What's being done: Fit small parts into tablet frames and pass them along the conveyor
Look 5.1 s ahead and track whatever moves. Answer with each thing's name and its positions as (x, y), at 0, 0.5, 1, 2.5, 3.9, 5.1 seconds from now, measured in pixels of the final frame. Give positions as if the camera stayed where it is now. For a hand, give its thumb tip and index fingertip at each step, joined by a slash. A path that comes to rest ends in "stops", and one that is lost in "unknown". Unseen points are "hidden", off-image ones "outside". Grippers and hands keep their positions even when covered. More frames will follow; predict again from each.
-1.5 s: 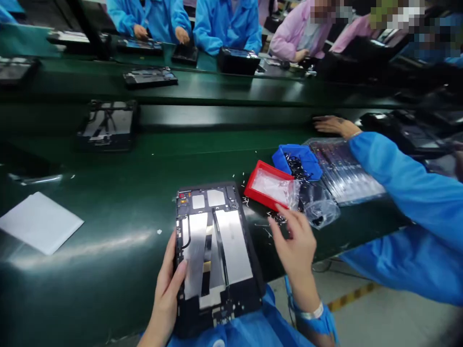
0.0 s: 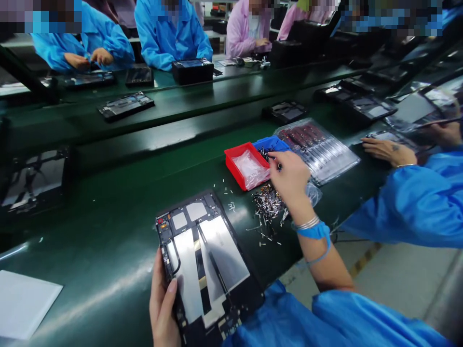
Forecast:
thin black flex cable: (273, 160) (284, 158) (209, 220) (202, 207) (174, 270) (178, 268)
left hand: (172, 269)/(156, 249) (165, 275)/(146, 251) (212, 220)/(213, 230) (202, 218)/(209, 198) (153, 316)/(171, 285) (157, 304)/(172, 283)
right hand: (269, 160)/(263, 156) (283, 156)/(284, 156) (216, 205)/(205, 214) (242, 171)/(234, 164) (174, 265)/(174, 255) (200, 284)/(190, 277)

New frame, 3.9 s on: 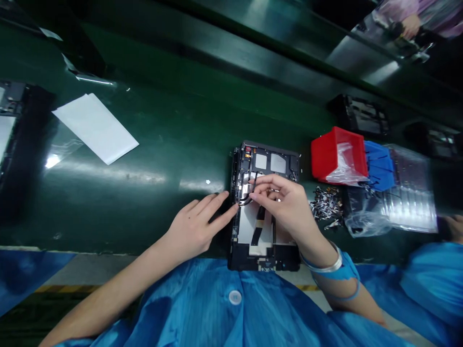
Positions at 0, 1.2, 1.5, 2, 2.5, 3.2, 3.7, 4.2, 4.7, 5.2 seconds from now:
thin black flex cable: (247, 198) (249, 198) (249, 198) (250, 193) (250, 186) (253, 187) (247, 199) (247, 195) stops
left hand: (210, 217)/(235, 206) (217, 211)/(236, 205) (216, 213)/(237, 205) (243, 229)/(249, 205) (244, 229)/(249, 205) (246, 203)/(257, 189) (218, 214)/(223, 200) (241, 234)/(231, 232) (238, 231)/(231, 224) (234, 245)/(232, 217)
right hand: (250, 194)/(251, 185) (265, 224)/(258, 212) (263, 228)/(256, 213) (254, 169)/(255, 171) (254, 167)/(255, 171) (265, 185)/(258, 188) (255, 213)/(254, 211) (263, 200)/(262, 204) (256, 211)/(253, 215) (374, 181)/(365, 173)

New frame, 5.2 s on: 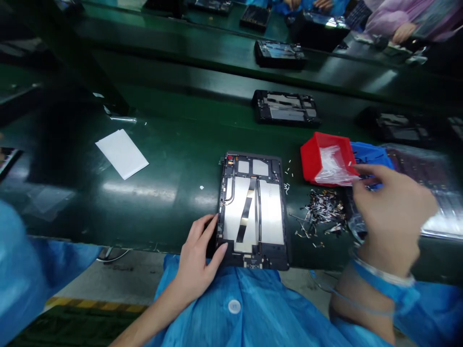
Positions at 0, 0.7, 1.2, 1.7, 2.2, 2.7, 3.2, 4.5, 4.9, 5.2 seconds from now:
open black tablet frame with silver panel: (252, 210) (206, 128) (180, 78) stops
open black tablet frame with silver panel: (287, 107) (287, 107) (287, 107) (297, 98) (306, 139) (265, 209) (256, 216) (254, 222) stops
thin black flex cable: hidden hidden hidden hidden hidden hidden hidden (359, 172) (389, 166) (392, 160)
left hand: (221, 242)/(220, 216) (191, 143)/(191, 132) unknown
right hand: (348, 178)/(343, 172) (306, 189)/(294, 179) (284, 194)/(281, 180) (285, 193)/(274, 188) (305, 167)/(286, 155) (294, 219)/(291, 202) (281, 223)/(274, 209) (359, 176)/(355, 171) (395, 164)/(389, 164) (396, 158)/(393, 162)

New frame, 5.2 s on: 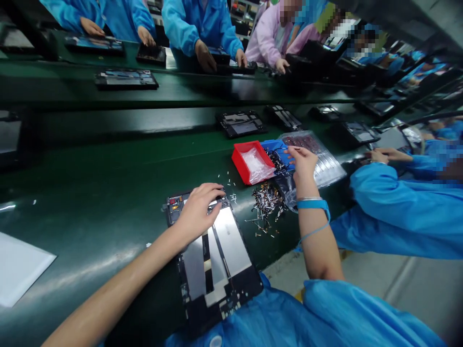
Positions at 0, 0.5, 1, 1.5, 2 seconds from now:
thin black flex cable: (285, 149) (258, 163) (215, 189) (222, 191) (219, 191)
left hand: (218, 202)/(226, 197) (216, 192)/(221, 178) (216, 191)/(220, 200) (217, 195)/(227, 196) (217, 197)/(228, 187)
right hand: (286, 148)/(286, 150) (262, 156)/(263, 158) (219, 183)/(214, 183) (234, 181)/(223, 181) (224, 186)/(218, 187)

